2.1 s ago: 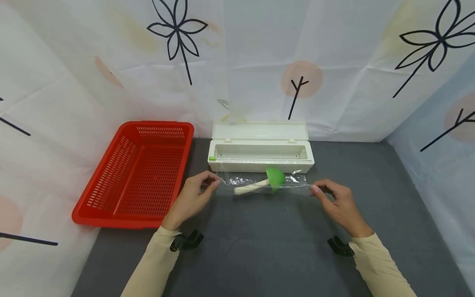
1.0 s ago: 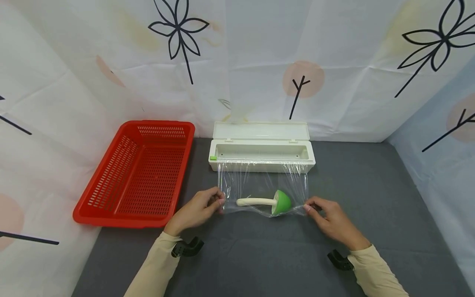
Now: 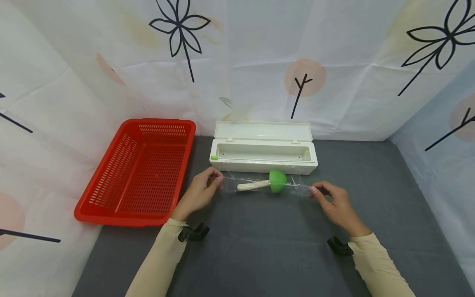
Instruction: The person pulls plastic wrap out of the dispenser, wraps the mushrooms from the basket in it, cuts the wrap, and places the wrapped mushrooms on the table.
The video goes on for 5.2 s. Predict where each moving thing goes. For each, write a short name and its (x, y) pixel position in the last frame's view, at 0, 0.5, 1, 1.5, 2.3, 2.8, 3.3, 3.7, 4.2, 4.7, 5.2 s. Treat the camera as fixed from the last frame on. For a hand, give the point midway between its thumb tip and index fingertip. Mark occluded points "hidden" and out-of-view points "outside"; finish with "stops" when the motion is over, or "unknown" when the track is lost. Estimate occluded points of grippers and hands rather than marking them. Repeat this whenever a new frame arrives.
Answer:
green-capped toy mushroom: (267, 183) (267, 180) (268, 177) (268, 170) (268, 179) (268, 179) (268, 179) (268, 181) (267, 180) (268, 181) (269, 176)
clear plastic wrap: (266, 183) (265, 176) (266, 173) (265, 168) (265, 175) stops
left hand: (221, 180) (223, 160) (224, 154) (223, 153) (224, 158) (226, 165) stops
right hand: (311, 192) (308, 169) (305, 160) (303, 159) (303, 164) (307, 170) (302, 166) (300, 171) (300, 170) (297, 173) (301, 167)

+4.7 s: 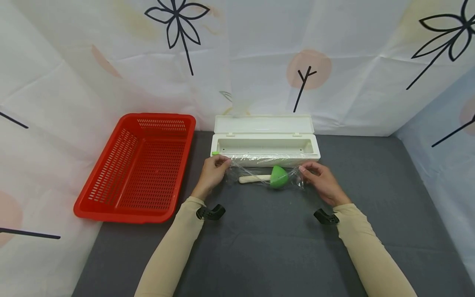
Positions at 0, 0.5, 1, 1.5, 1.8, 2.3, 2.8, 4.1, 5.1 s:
green-capped toy mushroom: (269, 177) (271, 173) (272, 171) (274, 169) (274, 175) (270, 182) (269, 184) (269, 174) (269, 174)
clear plastic wrap: (266, 172) (266, 170) (268, 169) (270, 168) (271, 173) (268, 177) (268, 185) (268, 170) (269, 169)
left hand: (229, 161) (230, 161) (229, 157) (228, 155) (227, 158) (226, 168) (222, 181) (224, 151) (228, 153)
right hand: (299, 169) (303, 164) (308, 162) (313, 161) (315, 169) (310, 179) (317, 193) (308, 152) (305, 151)

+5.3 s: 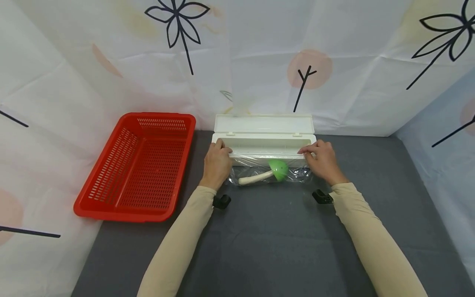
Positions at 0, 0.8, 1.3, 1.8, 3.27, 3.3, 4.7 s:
clear plastic wrap: (269, 169) (268, 169) (268, 169) (262, 169) (290, 172) stops
left hand: (227, 154) (237, 152) (241, 155) (241, 155) (214, 149) stops
right hand: (303, 153) (300, 151) (294, 155) (273, 158) (239, 153) (236, 152) (213, 152)

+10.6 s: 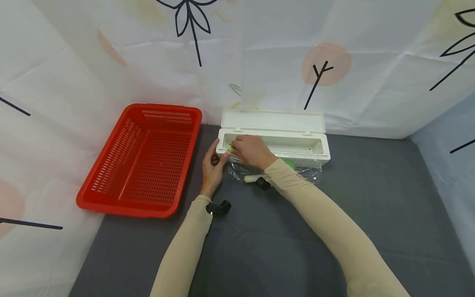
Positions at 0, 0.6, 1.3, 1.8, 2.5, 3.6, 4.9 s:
small green slide cutter: (230, 148) (231, 149) (232, 149) (233, 150) (234, 151) (239, 151) (240, 153)

